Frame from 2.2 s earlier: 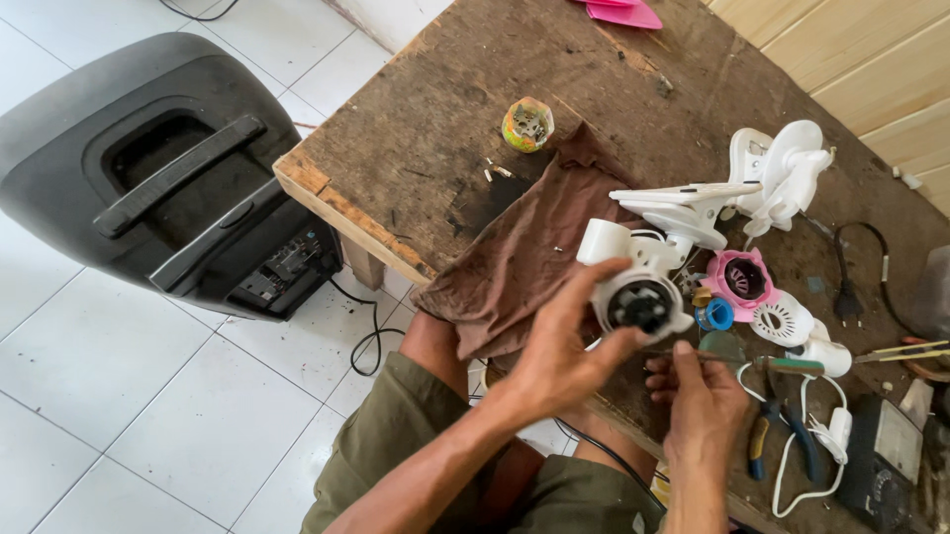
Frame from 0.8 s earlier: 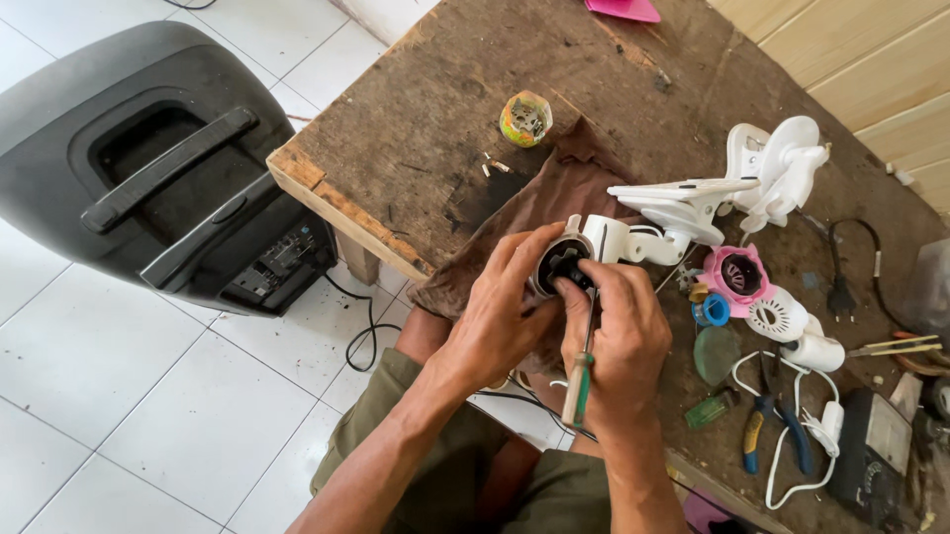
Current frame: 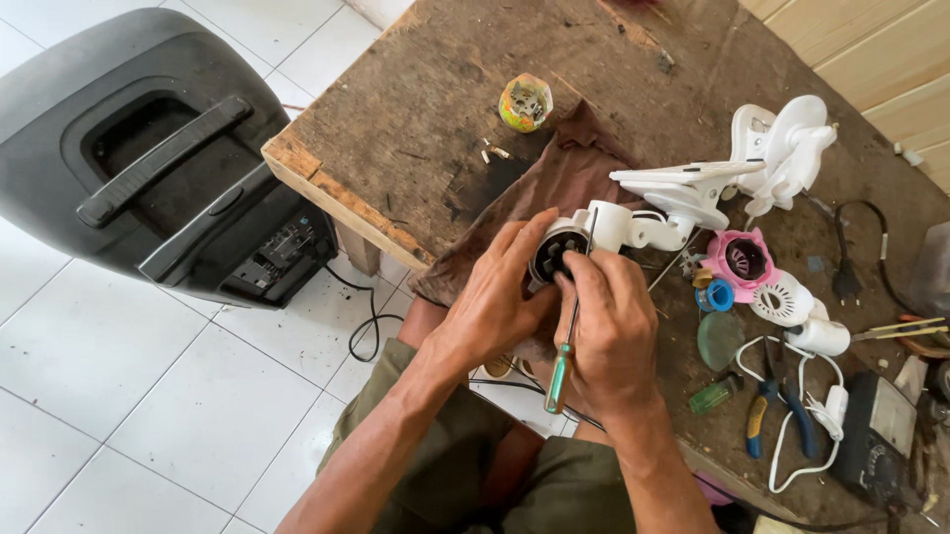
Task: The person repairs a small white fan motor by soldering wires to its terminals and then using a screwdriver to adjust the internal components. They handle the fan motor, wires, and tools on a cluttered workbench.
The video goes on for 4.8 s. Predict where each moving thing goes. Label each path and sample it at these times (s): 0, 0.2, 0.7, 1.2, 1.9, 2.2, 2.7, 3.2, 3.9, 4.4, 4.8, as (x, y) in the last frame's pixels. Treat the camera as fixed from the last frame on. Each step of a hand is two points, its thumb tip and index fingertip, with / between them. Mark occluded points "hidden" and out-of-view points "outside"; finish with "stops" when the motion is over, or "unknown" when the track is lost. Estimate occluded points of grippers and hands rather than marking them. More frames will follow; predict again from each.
round white fan motor housing with black core: (561, 254) (561, 247) (557, 259) (493, 228) (542, 239) (682, 285) (769, 345) (747, 359) (745, 391) (728, 391) (709, 382)
green-handled screwdriver: (572, 323) (561, 333) (575, 335) (652, 388) (717, 411) (858, 502) outside outside (792, 496) (771, 486) (754, 473)
left hand: (552, 287)/(556, 205) (563, 287)/(572, 209) (561, 293)/(571, 219) (527, 256)/(486, 187) (554, 274)/(536, 196) (691, 316)/(684, 238) (778, 374)/(780, 307) (752, 391)/(724, 333) (715, 387)/(721, 341) (710, 384)/(720, 344) (689, 376)/(705, 341)
right hand: (559, 269)/(566, 255) (555, 266)/(571, 250) (563, 268)/(574, 258) (638, 314)/(649, 292) (684, 352)/(691, 330) (794, 428)/(796, 401) (858, 468)/(844, 437) (849, 464)/(863, 433) (764, 415)/(787, 407) (753, 418)/(777, 406) (734, 407)/(754, 395)

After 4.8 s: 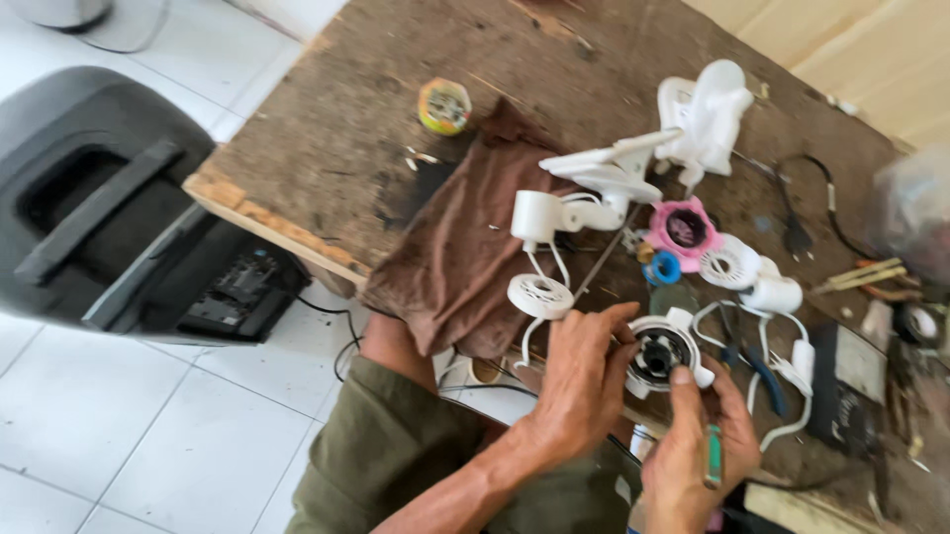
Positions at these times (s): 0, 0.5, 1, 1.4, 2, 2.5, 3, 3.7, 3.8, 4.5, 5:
round white fan motor housing with black core: (661, 353) (649, 350) (641, 345) (640, 344) (659, 355) (700, 405) outside outside outside (754, 441) (726, 441)
green-handled screwdriver: (712, 438) (697, 411) (679, 409) (678, 406) (714, 424) (765, 516) outside outside outside (754, 531) (725, 516)
left hand: (629, 348)/(637, 311) (429, 171)/(417, 144) (362, 116)/(364, 90) (325, 163)/(362, 94) (529, 337)/(515, 281) (706, 454)/(700, 352) outside outside outside (735, 475)/(755, 389) (720, 470)/(727, 389)
right hand: (686, 374)/(706, 360) (667, 364)/(687, 353) (662, 359)/(681, 348) (661, 360)/(681, 349) (684, 373)/(697, 358) (729, 431)/(757, 400) outside outside outside (753, 472)/(788, 460) (732, 456)/(755, 449)

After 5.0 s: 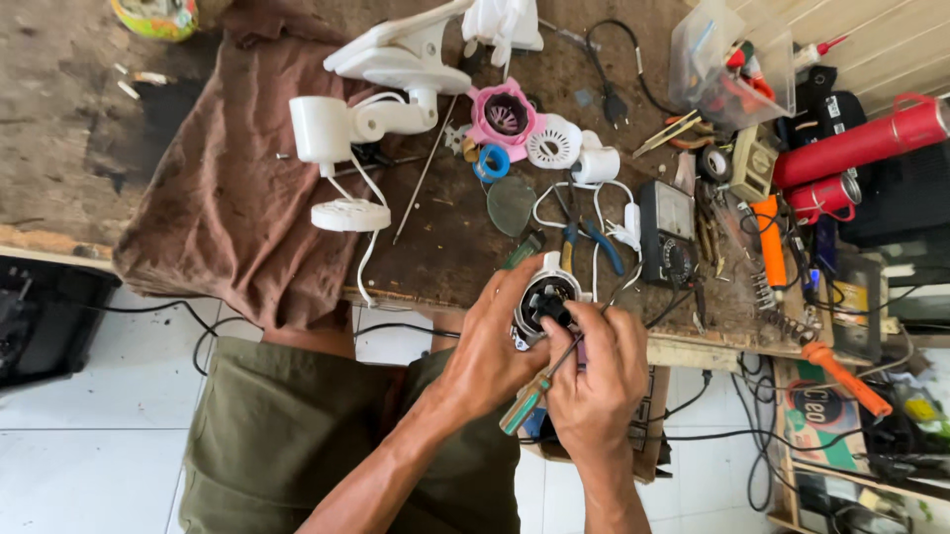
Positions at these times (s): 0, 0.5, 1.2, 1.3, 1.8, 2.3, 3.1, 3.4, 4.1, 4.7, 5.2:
round white fan motor housing with black core: (548, 303) (550, 306) (542, 312) (542, 314) (514, 271) (516, 258) (514, 257) (512, 255) (520, 259) (519, 263) (500, 239)
green-handled screwdriver: (552, 371) (547, 374) (538, 380) (535, 386) (655, 412) (625, 331) (616, 323) (625, 335) (533, 338) (549, 382) hidden
left hand: (550, 330)/(545, 254) (543, 332)/(547, 260) (545, 342)/(546, 266) (541, 342)/(545, 263) (532, 305)/(508, 231) (527, 283)/(511, 226) (529, 283)/(513, 223) (523, 279)/(510, 218) (514, 280)/(518, 225) (507, 283)/(514, 231) (504, 265)/(493, 208)
right hand: (551, 315)/(568, 302) (538, 320)/(567, 307) (533, 326)/(554, 315) (530, 328)/(556, 316) (612, 354)/(602, 317) (581, 307)/(578, 291) (577, 300)/(572, 287) (580, 303)/(578, 289) (523, 277)/(538, 261) (540, 313)/(549, 284) (508, 344)/(522, 325)

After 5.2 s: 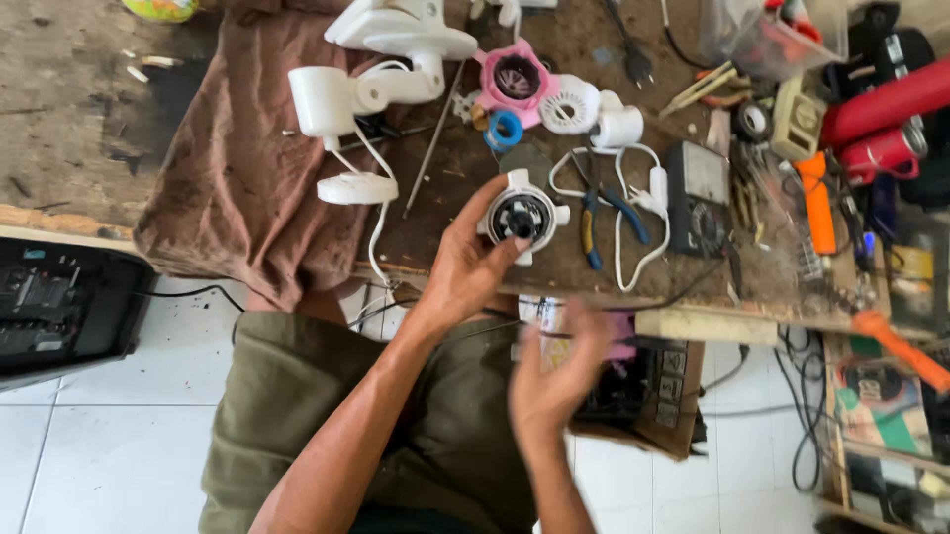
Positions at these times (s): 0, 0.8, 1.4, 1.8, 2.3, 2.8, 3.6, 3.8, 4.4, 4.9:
round white fan motor housing with black core: (521, 218) (530, 227) (536, 237) (534, 236) (540, 239) (545, 244) (545, 248) (545, 258) stops
green-handled screwdriver: hidden hidden (685, 287) (661, 251) (669, 242) (667, 240) (652, 233) (654, 245) (661, 259) (651, 249)
left hand: (526, 245)/(514, 186) (539, 255)/(522, 189) (548, 262)/(532, 198) (546, 258)/(533, 193) (550, 265)/(540, 198) (555, 270)/(546, 202) (555, 277)/(551, 207) (554, 283)/(560, 213) (552, 285)/(562, 216) (550, 288)/(561, 221)
right hand: (529, 324)/(544, 305) (551, 348)/(549, 329) (604, 269)/(602, 253) (586, 240)/(584, 232) (589, 240)/(588, 232) (586, 240)/(587, 235) (582, 238)/(588, 238) (592, 249)/(585, 248) (594, 254)/(596, 257) (584, 251)/(589, 261)

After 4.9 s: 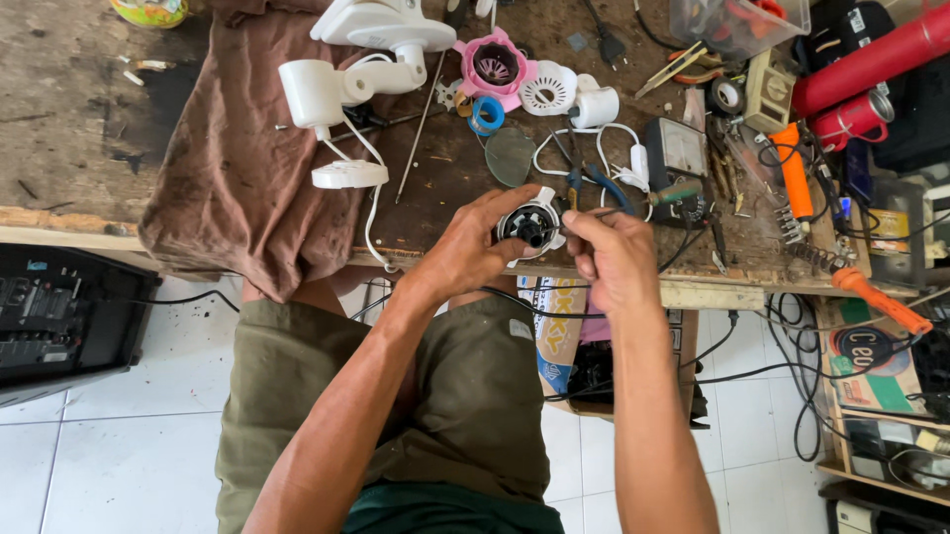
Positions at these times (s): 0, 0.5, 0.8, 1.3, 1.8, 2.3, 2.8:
green-handled screwdriver: (626, 206) (637, 223) (638, 222) (638, 228) (635, 243) (641, 214) (646, 218)
right hand: (564, 215)/(569, 225) (586, 211)/(586, 226) (579, 212)/(581, 228) (573, 217)/(571, 231) (568, 223)/(565, 235) (569, 215)/(569, 225) (577, 220)/(574, 227)

